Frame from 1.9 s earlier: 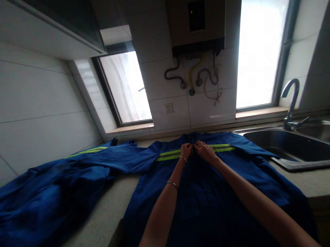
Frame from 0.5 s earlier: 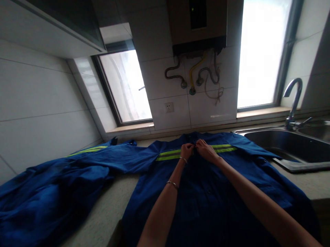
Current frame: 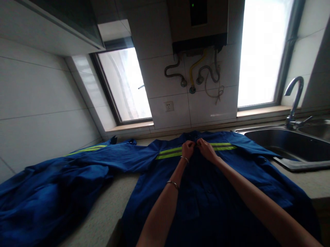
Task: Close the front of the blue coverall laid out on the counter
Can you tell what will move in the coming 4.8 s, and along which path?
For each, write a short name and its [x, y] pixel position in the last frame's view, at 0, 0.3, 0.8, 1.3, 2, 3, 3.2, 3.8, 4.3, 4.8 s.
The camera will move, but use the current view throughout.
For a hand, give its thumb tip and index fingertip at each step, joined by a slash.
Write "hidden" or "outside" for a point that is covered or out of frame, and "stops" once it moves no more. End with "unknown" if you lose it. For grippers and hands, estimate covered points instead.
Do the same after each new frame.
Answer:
left hand: [195, 144]/[196, 144] [193, 143]/[195, 144] [193, 143]/[194, 143] [192, 144]/[194, 146] [195, 142]/[196, 143] [201, 156]/[196, 159] [201, 156]/[196, 159] [203, 155]/[196, 159] [202, 154]/[196, 159] [203, 151]/[198, 157]
right hand: [199, 145]/[197, 144] [197, 146]/[195, 146] [197, 146]/[196, 145] [196, 147]/[195, 147] [199, 142]/[197, 143] [200, 155]/[198, 155] [203, 163]/[202, 163] [203, 161]/[200, 161] [203, 159]/[201, 161] [206, 156]/[207, 149]

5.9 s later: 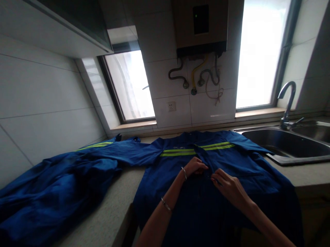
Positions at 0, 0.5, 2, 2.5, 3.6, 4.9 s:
blue coverall with yellow stripes: [206, 180] [207, 180] [207, 183] [208, 184] stops
left hand: [209, 168]/[202, 170] [208, 167]/[201, 168] [208, 161]/[202, 167] [207, 150]/[204, 158] [215, 172]/[212, 174] [224, 172]/[219, 176]
right hand: [215, 178]/[212, 180] [212, 177]/[208, 177] [215, 174]/[216, 167] [218, 173]/[218, 174] [220, 185]/[216, 185] [227, 214]/[233, 209]

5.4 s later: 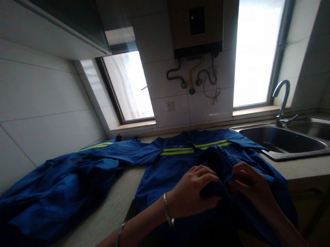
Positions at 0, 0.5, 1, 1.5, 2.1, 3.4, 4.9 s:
left hand: [222, 203]/[225, 186] [207, 177]/[214, 178] [203, 180]/[212, 183] [202, 180]/[211, 182] [203, 187]/[206, 186] [207, 185]/[212, 177] [206, 180]/[210, 181]
right hand: [227, 179]/[232, 176] [219, 192]/[217, 185] [219, 182]/[216, 188] [212, 185]/[208, 183] [213, 186]/[213, 188] [223, 185]/[212, 177] [215, 184]/[206, 177]

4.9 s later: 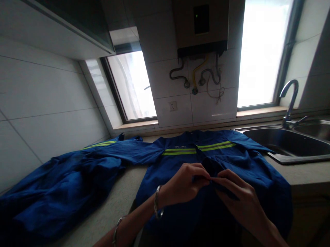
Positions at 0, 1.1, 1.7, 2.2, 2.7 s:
blue coverall with yellow stripes: [207, 179] [207, 179] [206, 174] [202, 173] [199, 171]
left hand: [210, 183]/[215, 184] [213, 185]/[217, 176] [202, 171]/[202, 176] [152, 130]/[156, 139] [155, 132]/[158, 141]
right hand: [219, 187]/[210, 180] [219, 184]/[218, 178] [228, 202]/[221, 188] [204, 135]/[204, 134] [197, 123]/[195, 123]

